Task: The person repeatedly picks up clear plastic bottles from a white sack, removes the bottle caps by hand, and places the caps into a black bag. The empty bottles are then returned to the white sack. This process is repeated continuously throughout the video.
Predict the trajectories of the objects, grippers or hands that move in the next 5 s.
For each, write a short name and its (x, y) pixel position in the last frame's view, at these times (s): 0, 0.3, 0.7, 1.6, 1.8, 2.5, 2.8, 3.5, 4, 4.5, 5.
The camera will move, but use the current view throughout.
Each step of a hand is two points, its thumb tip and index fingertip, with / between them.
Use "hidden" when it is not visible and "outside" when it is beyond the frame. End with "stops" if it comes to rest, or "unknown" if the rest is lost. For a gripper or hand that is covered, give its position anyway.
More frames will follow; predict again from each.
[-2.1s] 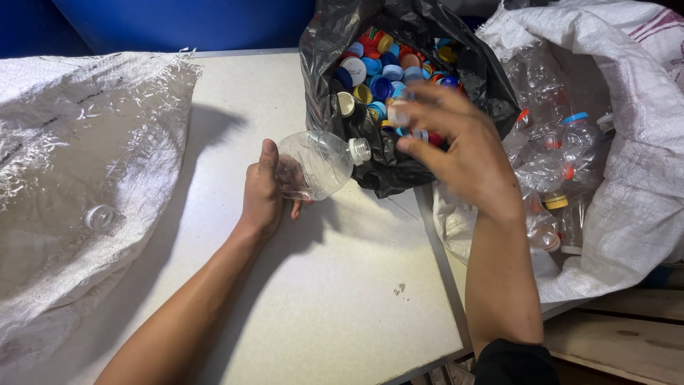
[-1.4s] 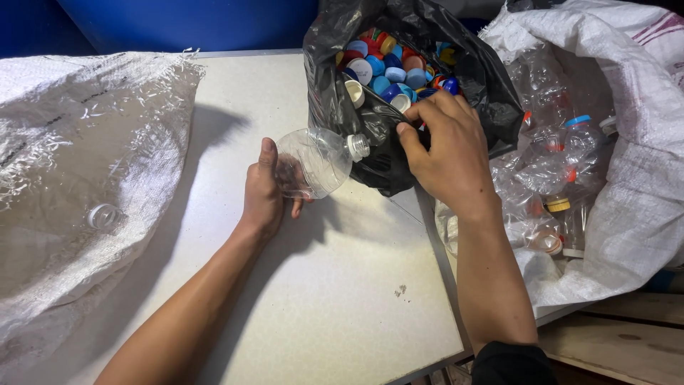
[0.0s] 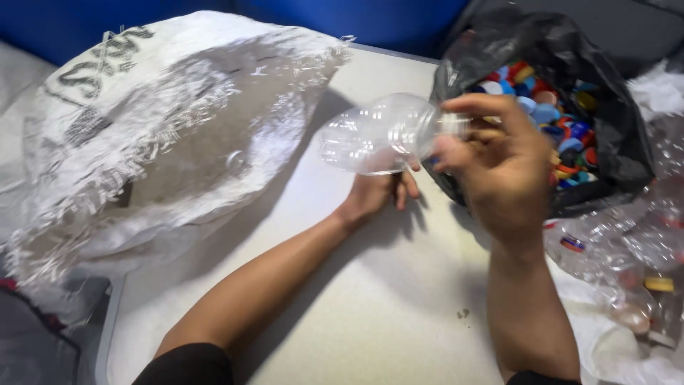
round clear plastic bottle: (383, 134) (196, 158) hidden hidden hidden hidden hidden hidden hidden hidden hidden
crushed clear bottle with blue neck ring: (593, 241) (593, 241) (593, 241) (593, 241) outside (426, 177) (430, 176) (409, 229) (409, 240) (392, 250) (385, 248)
red-orange bottle cap: (572, 244) (572, 244) (572, 244) (572, 244) outside (472, 199) (483, 181) (445, 207) (441, 199) (430, 208) (432, 208)
left hand: (382, 144)/(411, 161) (418, 162)/(421, 168) (423, 169)/(422, 188) (426, 172)/(424, 190) (427, 176)/(425, 191) (421, 187)/(428, 165) (413, 177)/(419, 150) (446, 221)/(450, 177) (440, 223)/(445, 186) (437, 230)/(431, 212) (434, 241)/(433, 229)
right hand: (442, 135)/(453, 102) (256, 157)/(254, 123) (255, 188)/(246, 167) (637, 239)/outside outside (501, 178)/(495, 167) (488, 177)/(506, 178) (452, 197)/(469, 204) (451, 189)/(462, 194) (438, 193)/(456, 206) (441, 206)/(452, 204)

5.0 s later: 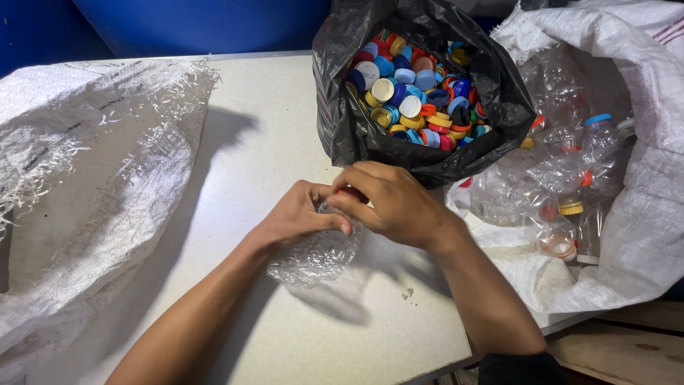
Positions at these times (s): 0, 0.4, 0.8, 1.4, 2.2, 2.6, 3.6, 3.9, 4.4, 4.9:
crushed clear bottle with blue neck ring: (316, 248) (317, 245) (319, 235) (322, 221) hidden hidden hidden hidden hidden hidden
red-orange bottle cap: (351, 195) (402, 137) (461, 71) stops
flattened clear plastic bottle: (597, 148) (597, 148) (597, 148) (597, 148) (597, 148) (597, 148) (621, 148) (630, 129) (379, 177) (275, 169)
light blue bottle cap: (597, 119) (597, 119) (597, 119) (597, 119) (597, 119) (597, 119) (630, 110) outside (490, 135) (334, 156)
left hand: (349, 232)/(348, 218) (351, 233)/(353, 215) (349, 212)/(356, 197) (324, 176)/(337, 142) (332, 174)/(340, 166) (315, 170)/(326, 162) (341, 171)/(342, 173) (343, 172)/(342, 175) (349, 190)/(350, 178) (293, 163)/(322, 178)
right hand: (334, 199)/(347, 193) (372, 206)/(348, 192) (392, 152)/(392, 131) (345, 186)/(348, 175) (80, 265)/(62, 227) (345, 196)/(335, 161) (613, 144)/(642, 115) (659, 126)/outside (421, 153)/(457, 178) (304, 153)/(339, 171)

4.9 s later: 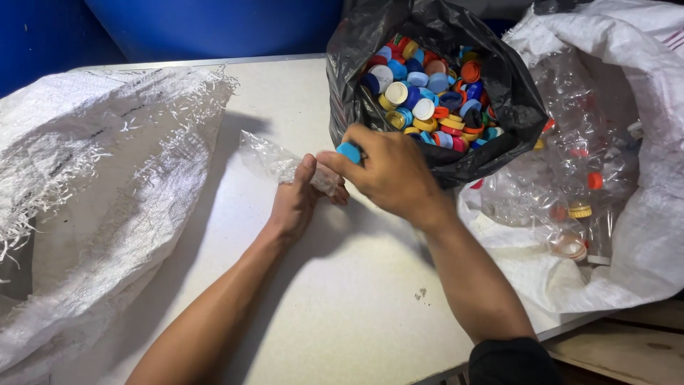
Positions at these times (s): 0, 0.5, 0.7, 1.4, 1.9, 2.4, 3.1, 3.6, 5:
flattened clear plastic bottle: (294, 166) (302, 170) (316, 149) hidden hidden hidden hidden hidden hidden
light blue bottle cap: (348, 154) (446, 84) stops
small crumpled clear bottle: (572, 185) (572, 185) (572, 185) hidden hidden hidden (547, 110) (379, 161) (357, 168)
yellow bottle cap: (579, 211) (579, 211) (579, 211) (579, 211) hidden hidden hidden (438, 141) (402, 142)
left hand: (311, 160)/(338, 176) (317, 170)/(346, 190) (320, 172)/(349, 189) (362, 186)/(363, 197) (378, 194)/(379, 202) (377, 189)/(378, 197) (374, 190)/(375, 183) (330, 179)/(308, 128) (353, 188)/(335, 157)
right hand: (325, 150)/(357, 168) (381, 148)/(392, 99) (351, 186)/(346, 156) (152, 203)/(133, 168) (459, 201)/(454, 154) (576, 199)/(614, 175) (576, 145)/(605, 110) (384, 153)/(408, 136) (398, 125)/(412, 152)

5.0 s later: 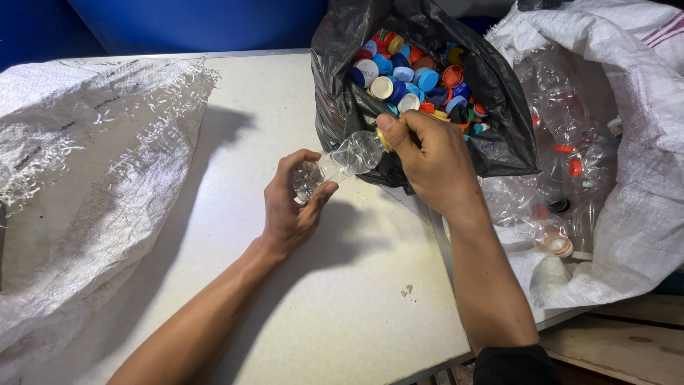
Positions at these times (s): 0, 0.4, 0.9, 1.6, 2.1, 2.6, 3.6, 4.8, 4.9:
small crumpled clear bottle: (340, 165) (343, 167) (344, 180) (349, 179) (323, 176) (332, 177) (339, 177) hidden hidden
yellow bottle cap: (385, 138) hidden hidden (404, 169) (364, 169) (376, 169) (418, 104) (421, 100) (421, 100)
left hand: (337, 185)/(318, 154) (339, 185)/(318, 162) (345, 208)/(316, 172) (324, 188)/(332, 167) (298, 148)/(332, 186) (303, 149)/(335, 186) (304, 150)/(336, 187) (318, 163)/(330, 163) (313, 169)/(325, 158)
right hand: (379, 121)/(395, 148) (386, 116)/(395, 140) (400, 128)/(396, 138) (394, 137)/(394, 145) (367, 179)/(349, 157) (374, 189)/(374, 158) (441, 123)/(465, 62) (158, 214)/(141, 195) (231, 203)/(216, 184)

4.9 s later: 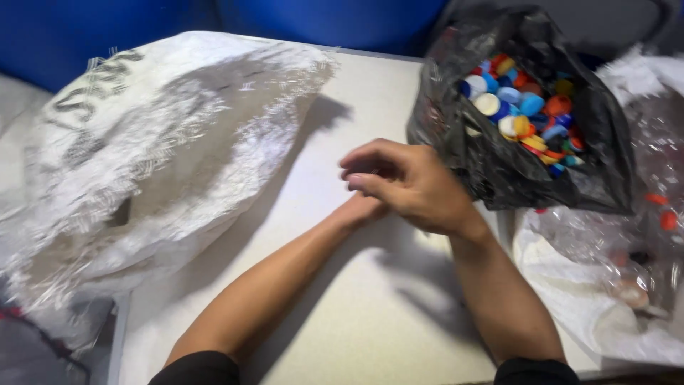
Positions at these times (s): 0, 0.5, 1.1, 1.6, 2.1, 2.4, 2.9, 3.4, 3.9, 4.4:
clear bottle with pinched middle: hidden hidden outside (541, 158) (473, 180) (476, 185) (473, 185) (462, 180) (432, 136) (175, 180)
bright orange bottle cap: (655, 199) hidden hidden (619, 190) (529, 175) (524, 173) (516, 170) (526, 129) stops
left hand: (413, 170)/(423, 163) (429, 176)/(437, 181) (432, 177)/(438, 184) (419, 160)/(432, 170) (440, 186)/(426, 142) (440, 200)/(430, 152) (406, 171)/(419, 206) (402, 164)/(421, 204) (429, 189)/(427, 194) (434, 190)/(425, 194)
right hand: (353, 182)/(341, 164) (680, 195)/outside (683, 191)/outside (606, 170)/(629, 142) (524, 180)/(535, 165) (521, 167)/(549, 202) (536, 182)/(537, 169) (556, 174)/(584, 115) (510, 161)/(530, 138) (243, 184)/(224, 145)

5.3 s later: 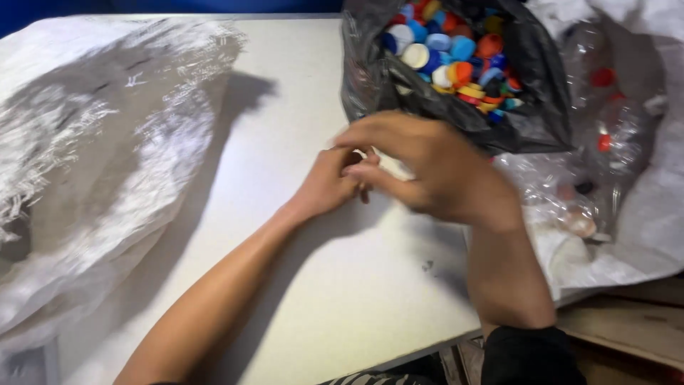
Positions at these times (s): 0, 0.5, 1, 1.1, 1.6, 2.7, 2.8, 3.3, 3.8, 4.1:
long slim clear bottle: (606, 209) (606, 209) (606, 209) (606, 209) (674, 166) (417, 127) (418, 130) (429, 138) (424, 123) (426, 127)
small white bottle cap: (623, 233) (623, 233) (623, 233) (623, 233) outside hidden hidden hidden (555, 77) (552, 93)
left hand: (377, 159)/(374, 159) (383, 154)/(380, 160) (384, 153)/(380, 158) (386, 153)/(382, 159) (385, 152)/(383, 156) (351, 139)/(352, 137) (352, 139)/(358, 144) (352, 138)/(365, 163) (347, 132)/(361, 154) (348, 133)/(360, 155)
right hand: (353, 178)/(336, 150) (620, 177)/(650, 176) (642, 181)/(673, 164) (647, 177)/(664, 171) (673, 179)/outside (538, 57)/(513, 62) (537, 67)/(517, 62) (556, 88)/(546, 86) (522, 109)/(526, 80) (540, 115)/(542, 100)

